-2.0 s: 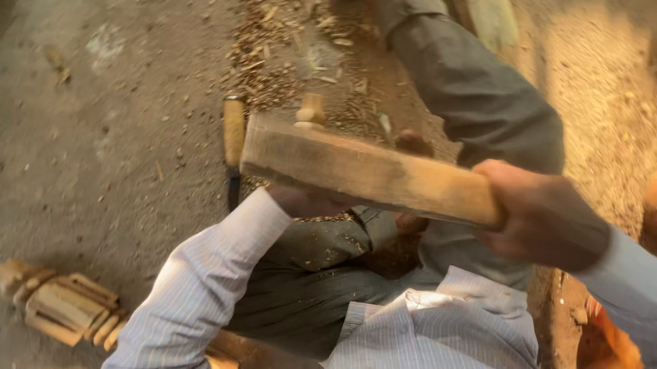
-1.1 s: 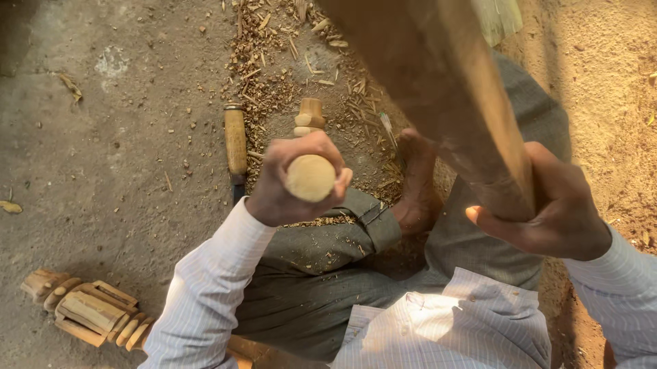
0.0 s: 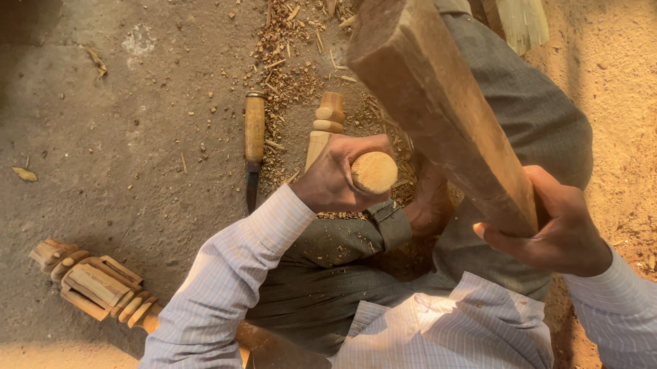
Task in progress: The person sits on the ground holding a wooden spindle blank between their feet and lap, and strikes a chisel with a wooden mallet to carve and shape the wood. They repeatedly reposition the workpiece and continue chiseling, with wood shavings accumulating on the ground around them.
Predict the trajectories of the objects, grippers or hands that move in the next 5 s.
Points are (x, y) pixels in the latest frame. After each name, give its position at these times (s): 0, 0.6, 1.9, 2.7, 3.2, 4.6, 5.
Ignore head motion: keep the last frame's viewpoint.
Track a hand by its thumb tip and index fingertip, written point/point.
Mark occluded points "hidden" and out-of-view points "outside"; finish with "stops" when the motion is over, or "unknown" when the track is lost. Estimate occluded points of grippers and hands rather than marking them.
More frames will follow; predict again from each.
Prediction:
wooden block mallet: (447, 113) (477, 113) (429, 156) (424, 135) (403, 173) (439, 158) (484, 153)
wide-blade chisel: (371, 173) (384, 177) (372, 186) (355, 180) hidden (364, 170) (363, 147)
left hand: (388, 195)/(384, 172) (398, 195)/(397, 167) (392, 193)/(393, 157) (365, 202)/(373, 173) (376, 192)/(383, 171) (381, 194)/(377, 172) (385, 159)/(378, 145)
right hand: (481, 233)/(496, 183) (490, 236)/(504, 192) (495, 232)/(503, 184) (486, 235)/(496, 180) (492, 230)/(497, 193) (490, 239)/(490, 199) (490, 249)/(505, 214)

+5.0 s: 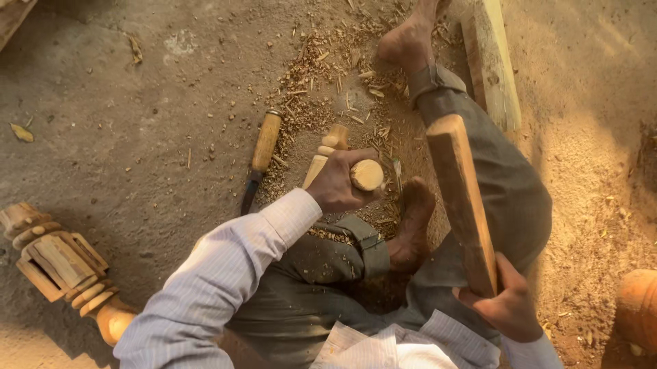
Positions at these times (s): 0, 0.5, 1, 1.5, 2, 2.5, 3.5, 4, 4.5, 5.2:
wooden block mallet: (462, 205) (465, 199) (469, 188) (461, 185) (459, 183) (463, 167) (451, 156) (395, 178) (460, 147) (433, 174)
wide-blade chisel: (364, 176) (358, 207) (385, 106) (334, 154) (369, 160) (378, 171) (368, 176) (358, 180) (339, 153) (337, 138)
left hand: (382, 190)/(378, 177) (378, 206)/(367, 202) (409, 116)/(397, 109) (371, 145)/(361, 141) (393, 160)/(380, 157) (398, 179)/(394, 159) (385, 181)/(380, 163) (381, 181)/(377, 152) (380, 154)/(359, 144) (375, 144)/(348, 119)
right hand: (458, 291)/(473, 261) (462, 281)/(479, 256) (470, 267)/(481, 242) (463, 263)/(477, 244) (462, 263)/(475, 243) (479, 245)/(494, 206) (469, 236)/(482, 196) (464, 251)/(459, 202) (462, 242)/(476, 213) (437, 254)/(445, 233)

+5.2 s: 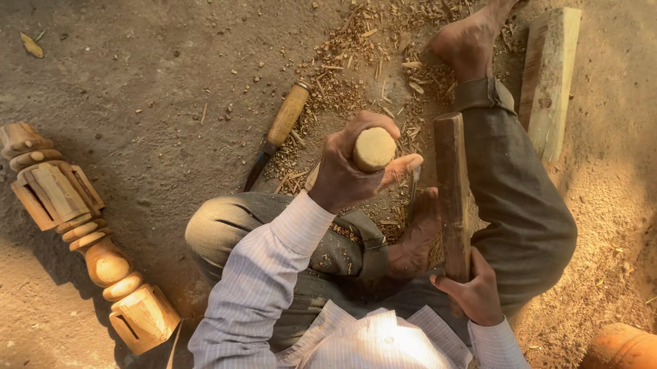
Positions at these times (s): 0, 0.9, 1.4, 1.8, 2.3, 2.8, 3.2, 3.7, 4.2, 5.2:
wooden block mallet: (453, 197) (444, 201) (439, 200) (442, 198) (438, 196) (476, 143) (436, 142) (399, 188) (412, 174) (400, 171)
wide-blade chisel: (373, 151) (355, 161) (342, 163) (352, 160) (360, 156) (359, 160) (363, 167) (353, 174) (344, 180) (347, 185)
left hand: (412, 168)/(391, 134) (394, 158)/(381, 149) (377, 156)/(369, 149) (387, 154)/(380, 148) (396, 152)/(386, 144) (392, 157)/(381, 149) (395, 182)/(374, 146) (382, 185)/(355, 135) (375, 178)/(348, 147) (385, 181)/(351, 149)
right hand: (435, 278)/(449, 259) (434, 281)/(449, 262) (431, 281)/(449, 260) (432, 280)/(449, 259) (432, 281)/(448, 256) (494, 262)/(502, 209) (495, 254)/(509, 202) (480, 266)/(495, 223) (485, 275)/(499, 230) (472, 270)/(505, 236)

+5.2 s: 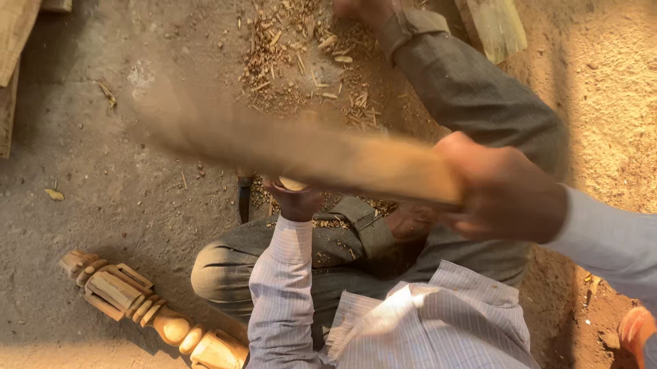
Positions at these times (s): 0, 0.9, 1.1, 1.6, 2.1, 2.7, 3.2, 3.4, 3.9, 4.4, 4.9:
wooden block mallet: (308, 154) (319, 161) (339, 134) (382, 138) (434, 142) (420, 131) (368, 139) (400, 89) (395, 101) (372, 147) (373, 122)
wide-blade chisel: (293, 184) (296, 181) (304, 169) (309, 136) (287, 151) (289, 162) (303, 169) (294, 168) (297, 162) (297, 178) (300, 171)
left hand: (329, 163)/(277, 152) (330, 153)/(313, 146) (331, 155)/(315, 147) (339, 129)/(327, 123) (317, 134)/(302, 142) (317, 148)/(302, 151) (331, 159)/(305, 145) (318, 155)/(276, 145) (323, 153)/(304, 153) (326, 168)/(293, 142) (327, 160)/(307, 154)
right hand: (423, 211)/(438, 163) (409, 199)/(429, 155) (449, 201)/(436, 151) (457, 218)/(454, 167) (461, 225)/(475, 196) (455, 228)/(465, 190) (464, 203)/(449, 147) (482, 200)/(478, 138) (466, 203)/(460, 144) (469, 203)/(451, 147) (463, 200)/(456, 147)

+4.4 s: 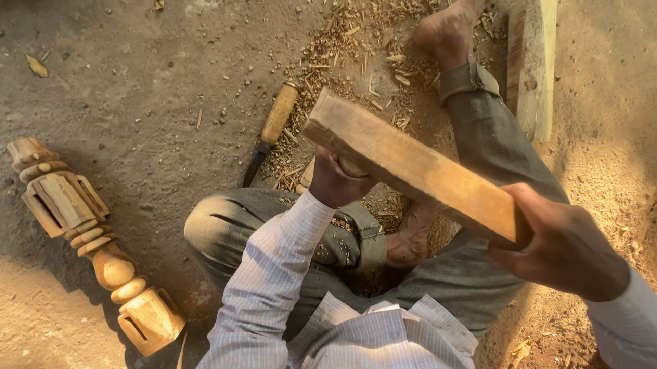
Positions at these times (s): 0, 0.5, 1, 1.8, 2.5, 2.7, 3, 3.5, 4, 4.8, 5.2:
wooden block mallet: (416, 169) (430, 147) (396, 175) (449, 128) (407, 138) (380, 182) (497, 143) (380, 184) (411, 174) (440, 162) (438, 142)
wide-blade chisel: (352, 167) (369, 158) (374, 173) (389, 164) (376, 172) (381, 174) (390, 176) hidden hidden (358, 151) (356, 162)
left hand: (385, 170)/(366, 132) (381, 163)/(369, 150) (380, 172)/(358, 143) (377, 164)/(368, 161) (372, 178)/(364, 147) (321, 157)/(352, 131) (377, 175)/(367, 160) (350, 148)/(353, 148) (393, 170)/(382, 137) (385, 150)/(372, 143) (392, 166)/(379, 145)
right hand: (488, 253)/(491, 198) (485, 248)/(499, 199) (462, 254)/(475, 214) (492, 263)/(516, 211) (480, 260)/(493, 205) (454, 255)/(471, 212) (479, 245)/(530, 180) (455, 260)/(463, 205) (469, 251)/(479, 210) (462, 254)/(479, 210) (475, 240)/(490, 195)

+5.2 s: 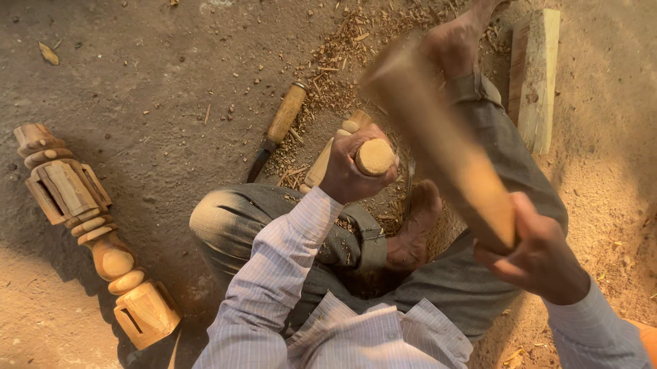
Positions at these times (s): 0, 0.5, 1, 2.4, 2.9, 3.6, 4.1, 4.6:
wooden block mallet: (443, 149) (428, 168) (458, 143) (474, 198) (460, 200) (498, 215) (514, 222) (515, 222)
wide-blade chisel: (374, 158) (377, 175) (383, 181) (232, 125) (255, 148) stops
narrow chisel with metal-ringed handle: (277, 132) (277, 132) (277, 132) (277, 132) (305, 109) (295, 135) (320, 137) (350, 137)
left hand: (398, 170)/(387, 148) (399, 178)/(391, 155) (397, 172)/(392, 144) (289, 97)/(274, 76) (312, 114)/(299, 80) (263, 89)/(260, 89) (338, 119)/(326, 107) (377, 141)/(361, 135)
right hand: (478, 247)/(494, 202) (486, 246)/(495, 209) (494, 247)/(508, 209) (458, 271)/(475, 252) (449, 264)/(477, 232) (471, 289)/(492, 272) (479, 292)/(497, 276) (482, 292)/(498, 274)

